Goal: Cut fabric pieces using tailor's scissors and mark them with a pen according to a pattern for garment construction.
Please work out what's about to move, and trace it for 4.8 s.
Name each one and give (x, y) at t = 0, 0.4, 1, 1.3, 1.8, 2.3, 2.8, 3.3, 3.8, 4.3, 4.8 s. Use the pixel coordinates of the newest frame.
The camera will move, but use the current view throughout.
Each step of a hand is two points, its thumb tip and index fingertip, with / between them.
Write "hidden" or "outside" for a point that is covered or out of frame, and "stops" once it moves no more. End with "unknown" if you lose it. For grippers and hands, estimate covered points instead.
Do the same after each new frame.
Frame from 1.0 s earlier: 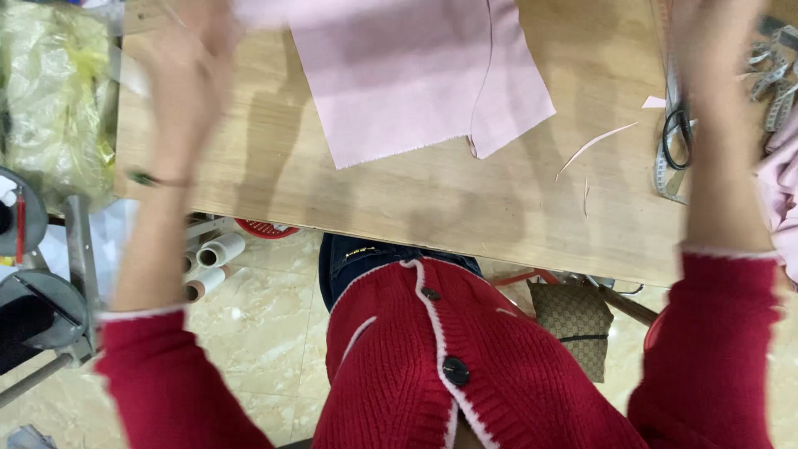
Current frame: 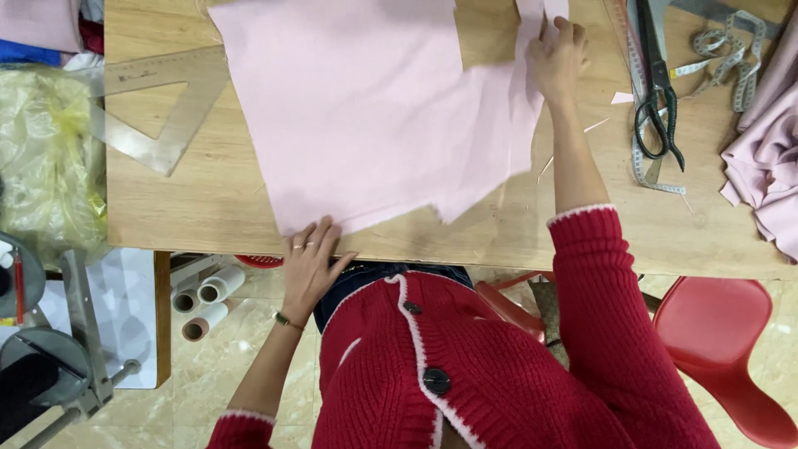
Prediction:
large pink fabric panel: (362, 112) (366, 129) (372, 118) (369, 109) (368, 114) (364, 113) (365, 108) (374, 115) (377, 67) (379, 63) (391, 64)
large pink fabric panel: (395, 216) (395, 216) (395, 216) (395, 216) (369, 222) (321, 232) (397, 219) (381, 207) (377, 130) (383, 124) (392, 123)
bunch of small pink fabric strips: (530, 56) (555, 42) (531, 65) (368, 142) (344, 142) (287, 140) (287, 140) (288, 186) hidden hidden hidden
left hand: (356, 253)/(337, 226) (354, 232)/(333, 200) (399, 220)/(381, 183) (344, 199)/(323, 175) (282, 121)/(276, 117) (413, 180)/(413, 146) (380, 220)/(377, 190) (314, 215)/(317, 210) (389, 168)/(381, 130) (350, 180)/(363, 159) (369, 176)/(380, 156)
right hand: (538, 40)/(556, 20) (579, 42)/(573, 38) (501, 123)/(486, 106) (484, 157)/(499, 127) (450, 176)/(462, 167) (417, 193)/(431, 159) (450, 204)/(432, 185) (463, 185)/(457, 183) (427, 172)/(430, 134) (463, 165)/(470, 152) (438, 162)/(432, 151)

